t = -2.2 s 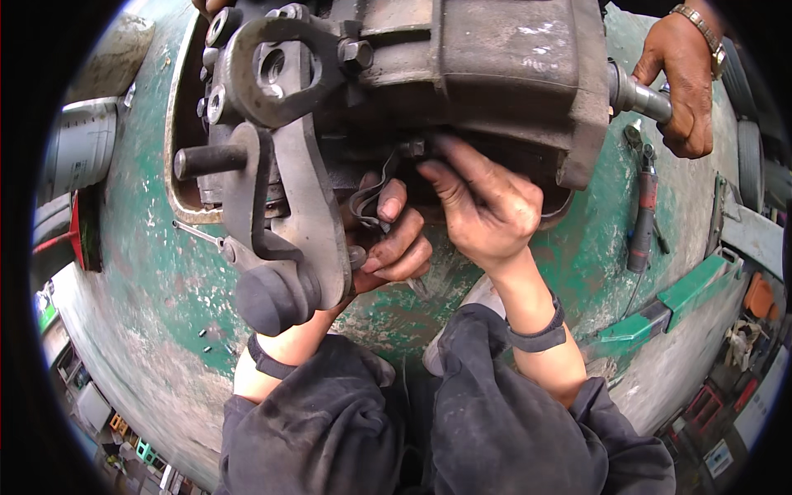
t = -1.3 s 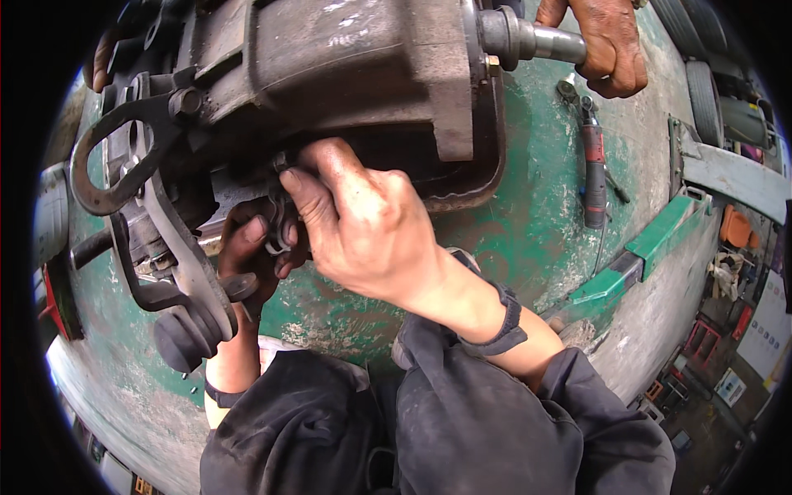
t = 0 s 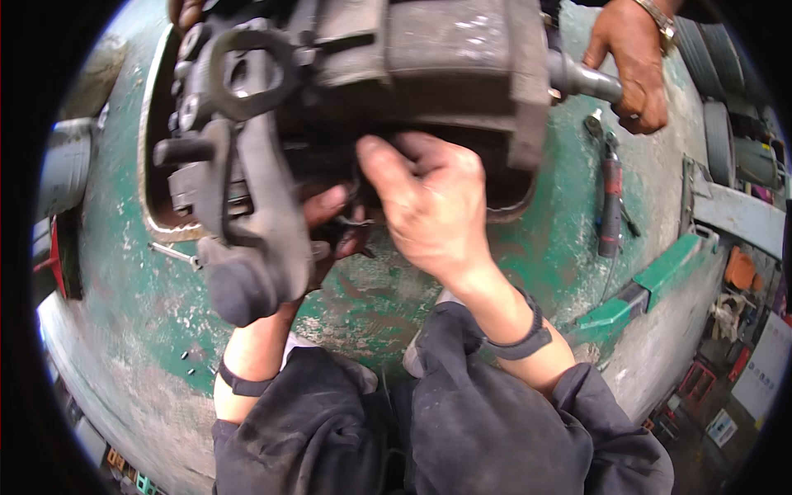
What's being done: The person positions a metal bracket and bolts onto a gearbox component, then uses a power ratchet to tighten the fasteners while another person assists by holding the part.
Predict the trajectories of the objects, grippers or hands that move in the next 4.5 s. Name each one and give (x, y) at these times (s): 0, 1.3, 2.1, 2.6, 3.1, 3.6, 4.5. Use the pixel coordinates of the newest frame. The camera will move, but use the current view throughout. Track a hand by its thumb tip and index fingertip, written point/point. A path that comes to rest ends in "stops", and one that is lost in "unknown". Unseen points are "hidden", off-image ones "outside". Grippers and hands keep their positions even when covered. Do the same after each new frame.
red and black power ratchet: (611, 196) (611, 196) (647, 237) (537, 278) (507, 301) (487, 303) (504, 258)
curved metal clip bracket: (351, 202) (322, 201) (355, 199) (365, 191) (382, 191) (380, 186) (375, 176)
left hand: (316, 181)/(339, 195) (307, 190)/(316, 211) (334, 174)/(351, 215) (344, 170)/(366, 205) (338, 172)/(359, 196) (344, 174)/(370, 169) (336, 140)/(351, 169)
right hand: (368, 161)/(375, 169) (560, 222)/(558, 209) (645, 250)/(639, 231) (554, 341)/(507, 289) (492, 371)/(480, 293) (478, 376)/(462, 290) (492, 324)/(476, 257)

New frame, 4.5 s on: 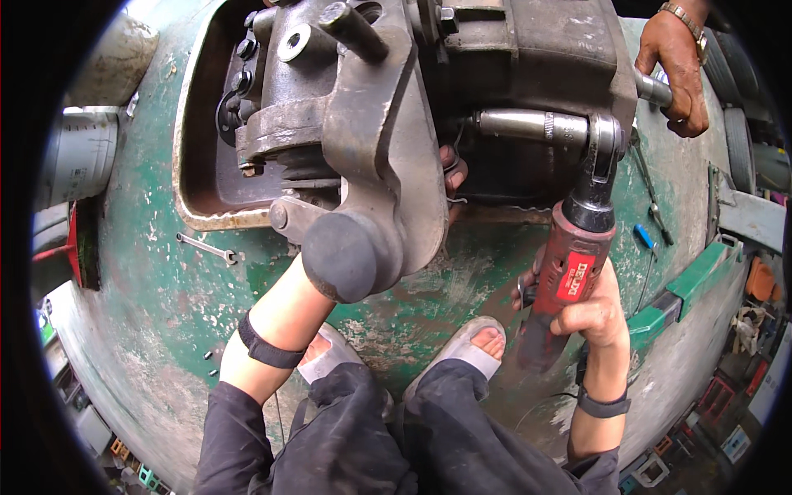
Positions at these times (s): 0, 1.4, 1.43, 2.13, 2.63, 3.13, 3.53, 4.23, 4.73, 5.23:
red and black power ratchet: (573, 254) (547, 225) (546, 225) (545, 224) (543, 223) (541, 221) (549, 209) (561, 211) (524, 330) (506, 351)
curved metal clip bracket: (454, 165) (470, 173) (469, 173) (460, 175) (458, 175) (459, 172) (449, 176) (429, 158) (385, 156) (385, 156)
flat metal eye plate: hidden hidden hidden hidden hidden hidden hidden (461, 241) (451, 259) (402, 293)
left hand: (412, 127)/(432, 155) (430, 164)/(439, 201) (429, 167)/(438, 205) (416, 167)/(427, 202) (398, 219)/(406, 263) (380, 197)/(388, 243) (399, 160)/(409, 208) (419, 125)/(430, 172) (418, 215)/(442, 197) (388, 229)/(410, 227)
right hand: (560, 322)/(543, 255) (542, 286)/(507, 227) (543, 285)/(508, 227) (538, 283)/(503, 227) (535, 281)/(501, 232) (532, 278)/(506, 240) (525, 262)/(505, 222) (550, 262)/(531, 204) (506, 377)/(495, 330) (511, 383)/(494, 362)

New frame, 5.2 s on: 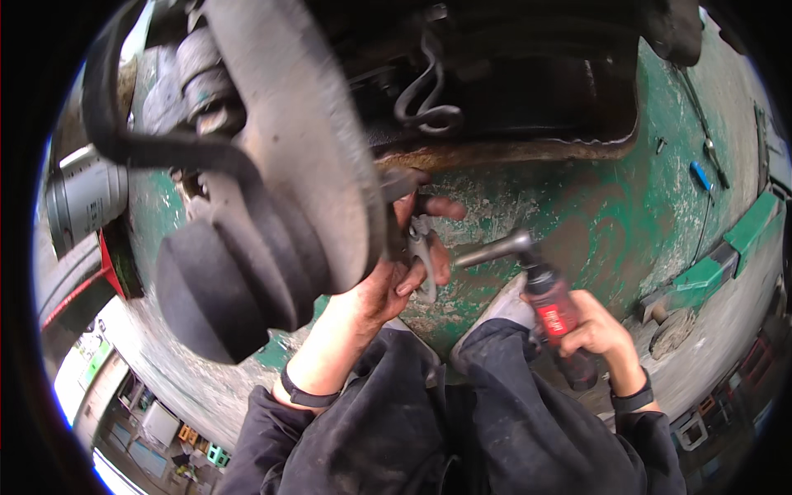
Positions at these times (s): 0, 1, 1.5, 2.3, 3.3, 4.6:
red and black power ratchet: (554, 312) (489, 267) (470, 298) (561, 266) (453, 287) (491, 217)
flat metal eye plate: (423, 260) (307, 362) (307, 362) hidden hidden hidden
small steel bolt: hidden (295, 339) (273, 335) (431, 136) (446, 207) hidden
left hand: (398, 185)/(426, 178) (290, 342)/(287, 345) (283, 329)/(285, 338) (394, 135)/(432, 133) (426, 199)/(446, 205) (461, 213)/(484, 219)
right hand: (560, 349)/(542, 323) (508, 307)/(494, 295) (474, 332)/(469, 308) (540, 351)/(525, 278) (448, 294)/(461, 269) (475, 74)/(485, 75)

